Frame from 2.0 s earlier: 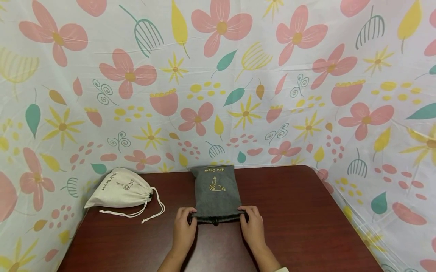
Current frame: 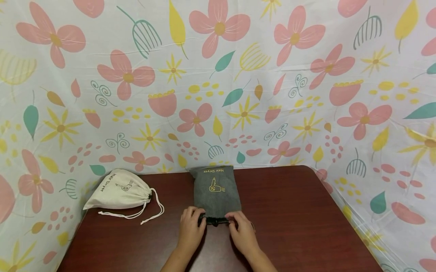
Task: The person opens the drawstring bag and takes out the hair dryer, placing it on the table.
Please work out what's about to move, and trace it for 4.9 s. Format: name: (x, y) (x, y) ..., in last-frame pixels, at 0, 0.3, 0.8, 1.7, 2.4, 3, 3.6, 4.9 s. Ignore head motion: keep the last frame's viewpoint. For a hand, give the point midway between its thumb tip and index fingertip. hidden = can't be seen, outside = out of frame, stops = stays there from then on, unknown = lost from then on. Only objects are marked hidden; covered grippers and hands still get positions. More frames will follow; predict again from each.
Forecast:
dark teal hair dryer: hidden hidden hidden hidden (211, 216) (207, 217) (203, 215) (198, 216)
right hand: (235, 219) (232, 222) (235, 219) (239, 216) (237, 218) (232, 222) (229, 226) (247, 199)

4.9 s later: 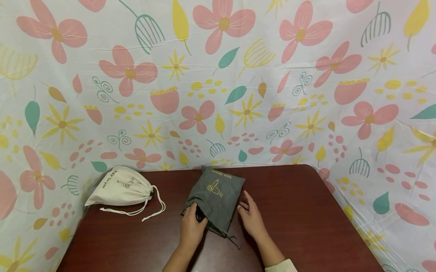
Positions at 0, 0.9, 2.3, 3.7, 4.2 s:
gray drawstring bag: (215, 199) (217, 203) (220, 208) (223, 206) (226, 206)
right hand: (249, 198) (254, 192) (257, 188) (264, 187) (266, 186)

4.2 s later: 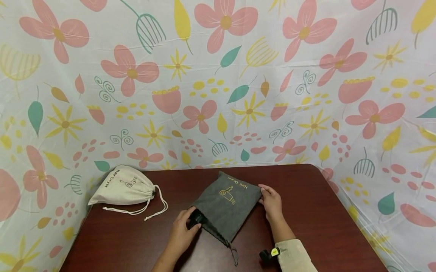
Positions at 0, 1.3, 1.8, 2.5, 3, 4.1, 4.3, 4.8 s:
right hand: (268, 186) (274, 187) (271, 186) (260, 184) (258, 189) stops

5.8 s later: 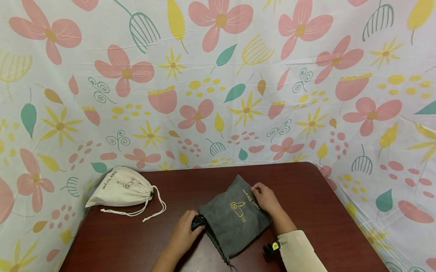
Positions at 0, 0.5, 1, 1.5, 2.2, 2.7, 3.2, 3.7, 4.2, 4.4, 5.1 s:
gray drawstring bag: (234, 215) (236, 214) (237, 212) (239, 211) (242, 210) (244, 210) stops
right hand: (259, 190) (262, 188) (264, 187) (266, 187) (269, 187) (271, 188) stops

